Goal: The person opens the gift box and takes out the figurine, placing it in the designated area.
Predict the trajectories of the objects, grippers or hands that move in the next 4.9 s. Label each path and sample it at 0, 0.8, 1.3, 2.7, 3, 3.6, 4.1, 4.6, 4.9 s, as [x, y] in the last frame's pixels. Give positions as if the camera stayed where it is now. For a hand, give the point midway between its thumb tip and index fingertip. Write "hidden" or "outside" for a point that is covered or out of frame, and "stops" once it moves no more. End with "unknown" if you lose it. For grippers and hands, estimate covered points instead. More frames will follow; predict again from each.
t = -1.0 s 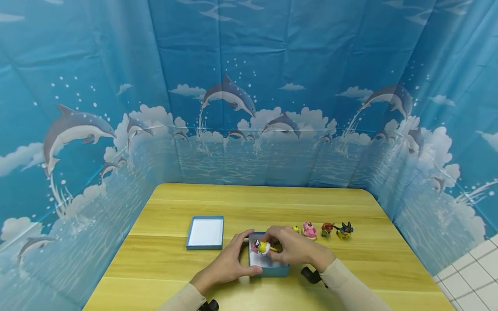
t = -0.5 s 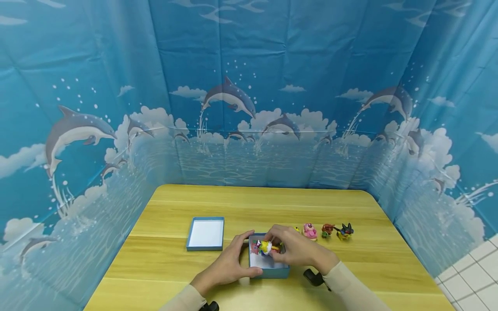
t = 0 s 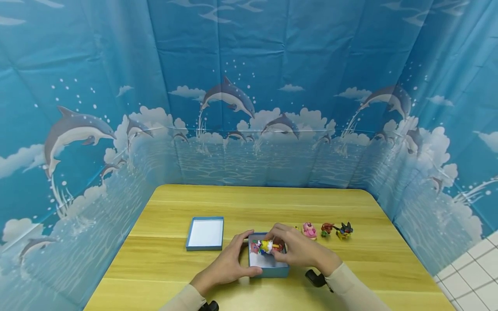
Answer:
girl figurine with red hair and yellow-white dress: [272, 246] [277, 245] [280, 244] [293, 236] [295, 236] [301, 239] [302, 242] stops
right hand: [276, 248] [280, 245] [280, 243] [295, 238] [297, 239] [301, 240] [303, 242] stops

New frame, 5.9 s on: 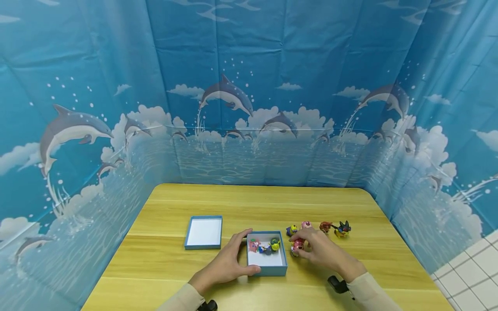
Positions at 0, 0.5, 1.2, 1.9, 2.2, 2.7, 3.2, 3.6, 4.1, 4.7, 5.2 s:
right hand: [300, 247] [300, 248] [300, 243] [292, 242] [291, 242] [286, 244] [280, 246] stops

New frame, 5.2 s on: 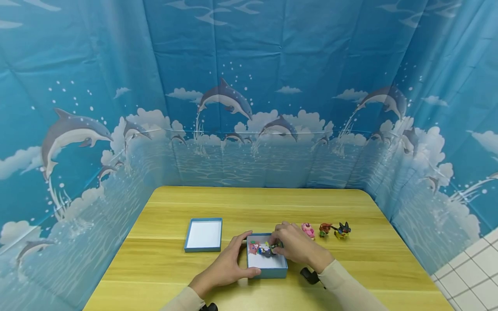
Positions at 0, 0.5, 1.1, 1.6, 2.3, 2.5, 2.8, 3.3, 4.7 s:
green figurine with yellow hat: [274, 245] [270, 243] [269, 241] [269, 240] [271, 237] [272, 236] [273, 236] [276, 236] [282, 235]
right hand: [280, 248] [279, 249] [278, 247] [277, 247] [277, 243] [277, 243] [277, 242] [277, 239] [285, 237]

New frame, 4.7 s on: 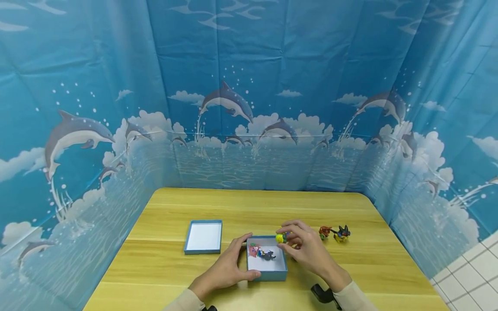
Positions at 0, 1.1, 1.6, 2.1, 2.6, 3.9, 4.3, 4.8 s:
green figurine with yellow hat: [282, 238] [294, 233] [301, 230] [306, 230] [311, 230] [313, 249] [313, 252] [313, 253]
right hand: [285, 240] [294, 234] [303, 232] [310, 233] [316, 232] [318, 251] stops

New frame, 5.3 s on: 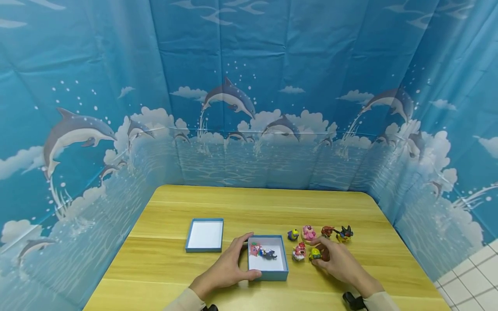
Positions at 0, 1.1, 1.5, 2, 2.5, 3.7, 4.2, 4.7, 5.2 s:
right hand: [318, 254] [318, 257] [319, 249] [309, 245] [292, 247] [269, 256] [269, 261] [270, 265] [272, 261]

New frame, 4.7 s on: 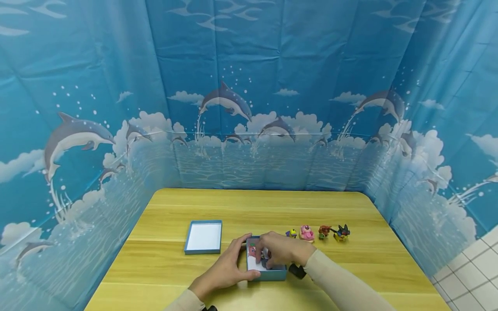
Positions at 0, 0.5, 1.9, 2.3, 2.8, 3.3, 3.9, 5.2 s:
dark blue and gray figurine: [265, 254] [266, 250] [264, 241] [266, 239] [268, 240] [271, 239] [276, 238] [291, 235]
right hand: [269, 265] [270, 261] [266, 243] [267, 240] [271, 242] [275, 241] [279, 238] [296, 233]

